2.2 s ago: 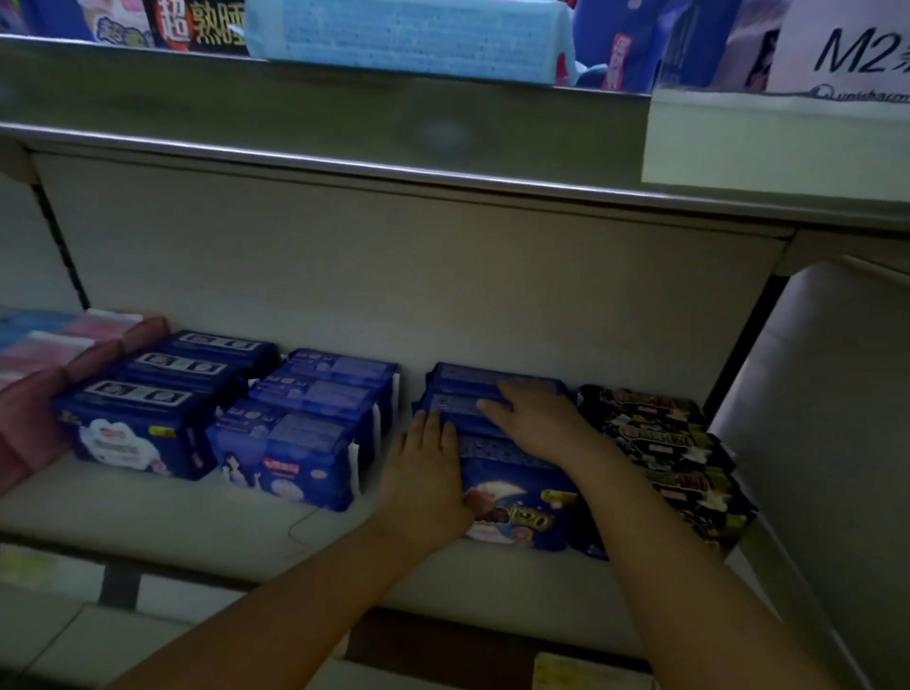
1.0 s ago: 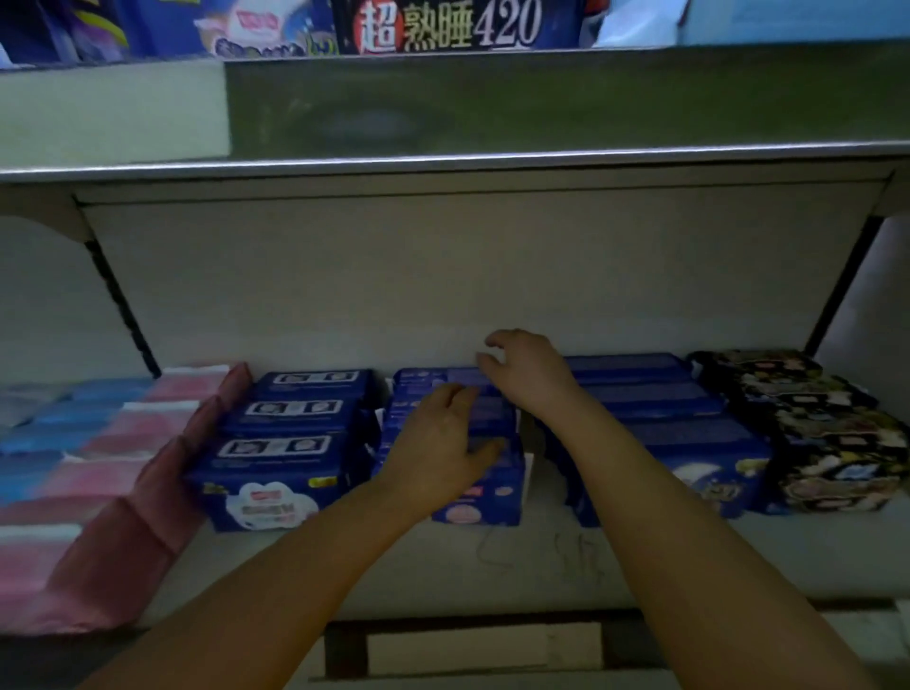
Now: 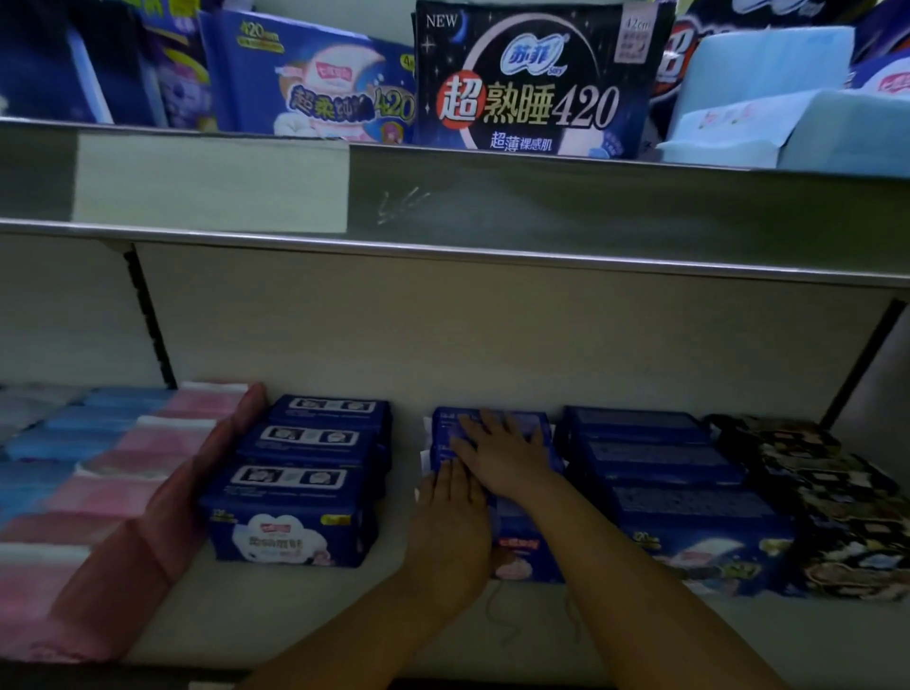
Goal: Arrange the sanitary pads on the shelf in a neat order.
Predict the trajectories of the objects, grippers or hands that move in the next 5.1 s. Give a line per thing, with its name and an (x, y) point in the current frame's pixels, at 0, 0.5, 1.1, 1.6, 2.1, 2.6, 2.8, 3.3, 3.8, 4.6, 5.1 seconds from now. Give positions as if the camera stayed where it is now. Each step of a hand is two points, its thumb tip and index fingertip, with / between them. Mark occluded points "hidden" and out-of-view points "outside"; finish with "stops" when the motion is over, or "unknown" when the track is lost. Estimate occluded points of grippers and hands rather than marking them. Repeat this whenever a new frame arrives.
row of navy pad packs with cloud label: (306, 477) (306, 477) (306, 477) (306, 477) (306, 479) (323, 484) (338, 485) (347, 481) (352, 477) (346, 471) (346, 471)
left hand: (524, 531)/(458, 439) (515, 514)/(474, 434) (527, 534)/(480, 432) (384, 533)/(375, 499) (284, 608)/(278, 508) (301, 524)/(285, 441) (313, 618)/(299, 517) (330, 621)/(316, 524) (345, 545)/(308, 458) (289, 494)/(261, 403) (81, 523)/(131, 425)
right hand: (456, 436)/(463, 409) (456, 428)/(463, 403) (457, 422)/(467, 397) (374, 411)/(383, 435) (287, 413)/(309, 403) (289, 433)/(315, 405) (303, 434)/(328, 405) (316, 428)/(342, 398) (319, 422)/(343, 395) (278, 386)/(311, 406) (170, 378)/(216, 360)

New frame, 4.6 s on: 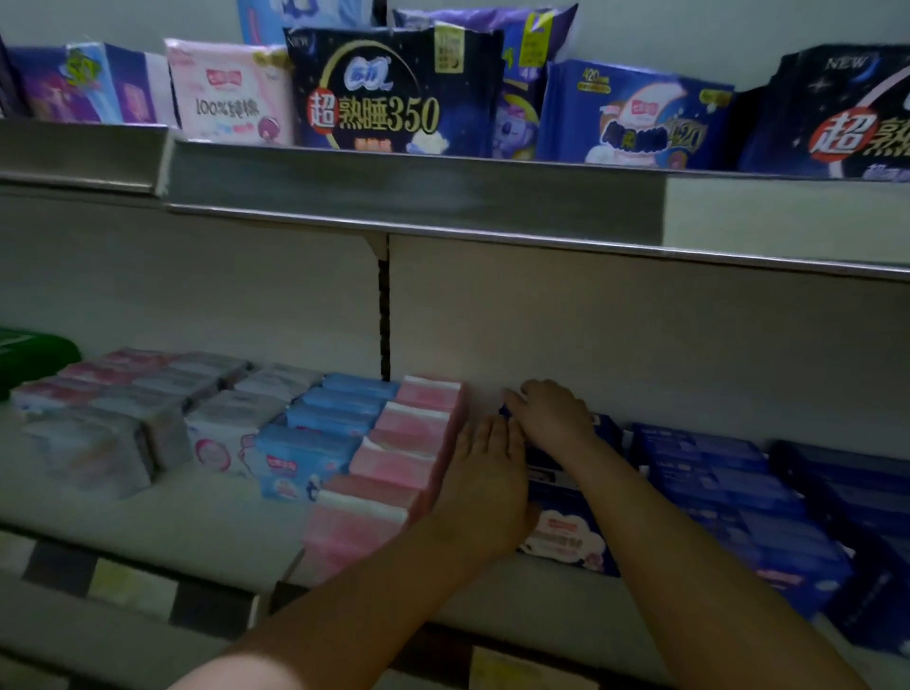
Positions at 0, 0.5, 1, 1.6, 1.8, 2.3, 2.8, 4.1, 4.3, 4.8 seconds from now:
row of large pink pad packs: (387, 469) (387, 469) (393, 484) (411, 488) (420, 488) (428, 488) (435, 491) (445, 498) (447, 500) (449, 480)
left hand: (542, 488)/(513, 402) (421, 486)/(409, 408) (392, 582)/(417, 445) (421, 577)/(440, 443) (428, 574)/(446, 446) (445, 566)/(458, 437) (451, 566)/(465, 437) (457, 573)/(471, 450) (455, 580)/(468, 450) (445, 560)/(463, 457)
right hand: (505, 387)/(522, 409) (412, 370)/(438, 358) (381, 399)/(415, 387) (406, 395)/(425, 388) (410, 395)/(428, 387) (414, 397)/(433, 388) (417, 399)/(437, 387) (420, 399)/(445, 391) (421, 400)/(448, 390) (412, 371)/(448, 374)

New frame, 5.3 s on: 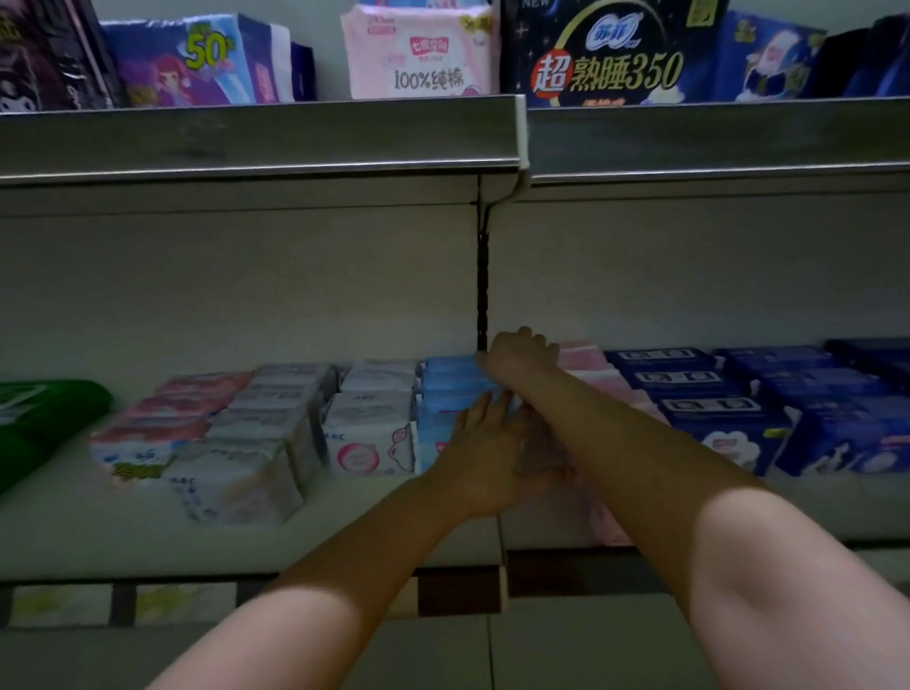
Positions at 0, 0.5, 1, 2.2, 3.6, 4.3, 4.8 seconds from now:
row of light blue pad packs: (458, 413) (468, 420) (473, 418) (497, 417) (500, 407) stops
row of white pad packs with pink circle: (374, 418) (374, 418) (374, 418) (374, 418) (377, 418) (390, 420) (402, 419)
left hand: (572, 476)/(533, 385) (491, 454)/(466, 382) (492, 439)/(468, 378) (525, 470)/(487, 407) (358, 446)/(336, 381) (375, 439)/(349, 392) (390, 506)/(358, 451)
right hand: (479, 354)/(499, 350) (457, 372)/(467, 354) (441, 378)/(463, 357) (465, 378)/(485, 361) (358, 373)/(380, 355) (366, 380)/(386, 371) (375, 381)/(392, 367)

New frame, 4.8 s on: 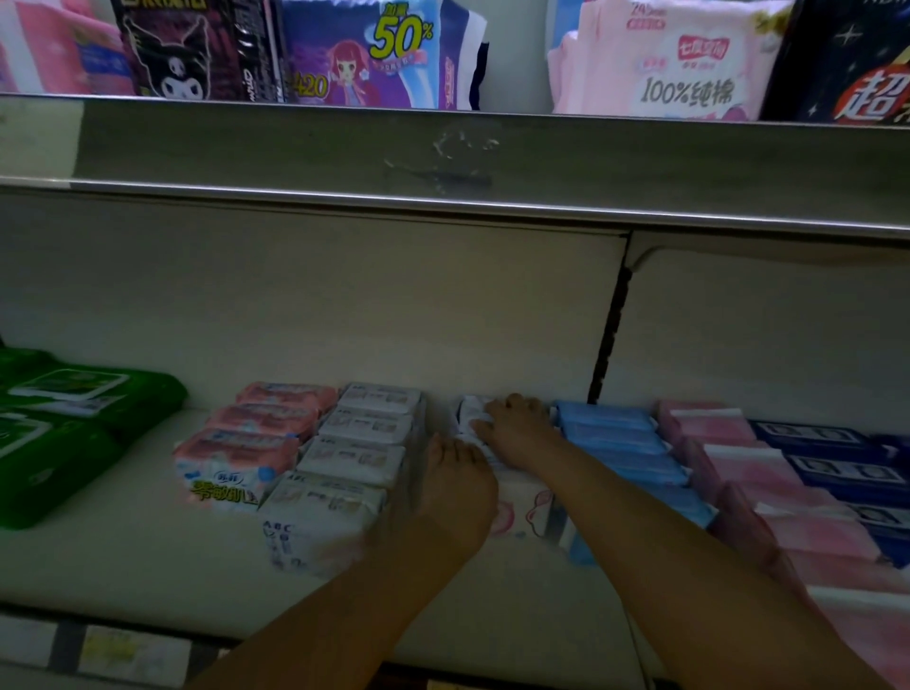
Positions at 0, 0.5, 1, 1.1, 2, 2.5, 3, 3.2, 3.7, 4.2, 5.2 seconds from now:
row of grey-white ABC pad packs: (344, 475) (344, 475) (344, 475) (344, 475) (344, 475) (341, 483) (365, 472) (365, 473) (382, 479) (391, 477) (397, 476)
left hand: (493, 579)/(455, 503) (484, 567)/(462, 509) (499, 485)/(476, 430) (499, 485)/(476, 424) (376, 468)/(351, 400) (305, 559)/(299, 434) (333, 543)/(315, 433) (338, 533)/(316, 431) (353, 530)/(329, 425) (362, 528)/(338, 431) (367, 543)/(335, 433)
right hand: (475, 420)/(488, 403) (484, 428)/(485, 406) (478, 434)/(485, 407) (477, 426)/(488, 401) (385, 379)/(408, 387) (331, 405)/(366, 372) (353, 413)/(377, 390) (351, 412)/(375, 391) (363, 414)/(388, 397) (372, 413)/(393, 391) (366, 400)/(392, 388)

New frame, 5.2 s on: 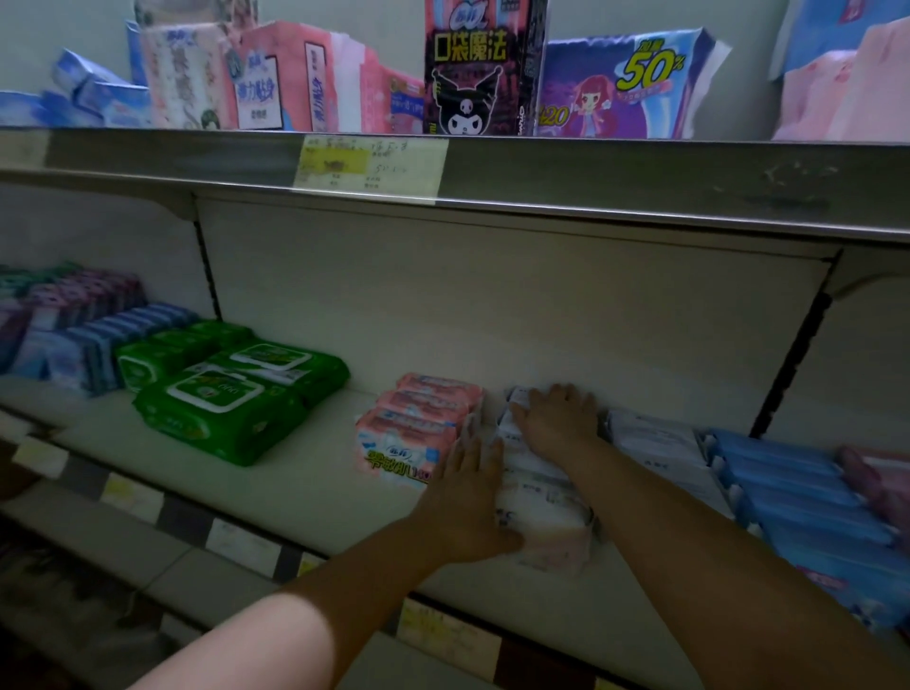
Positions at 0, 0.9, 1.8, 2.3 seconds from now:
row of grey-white ABC pad packs: (546, 477) (541, 454) stops
row of small pink and blue pad packs: (418, 427) (418, 432) (434, 439) (444, 440)
left hand: (527, 532)/(498, 426) (386, 463)/(386, 388) (411, 466)/(400, 394) (421, 465)/(410, 394)
right hand: (517, 400)/(536, 392) (410, 380)/(434, 354) (410, 398)/(430, 382) (419, 399)/(439, 380)

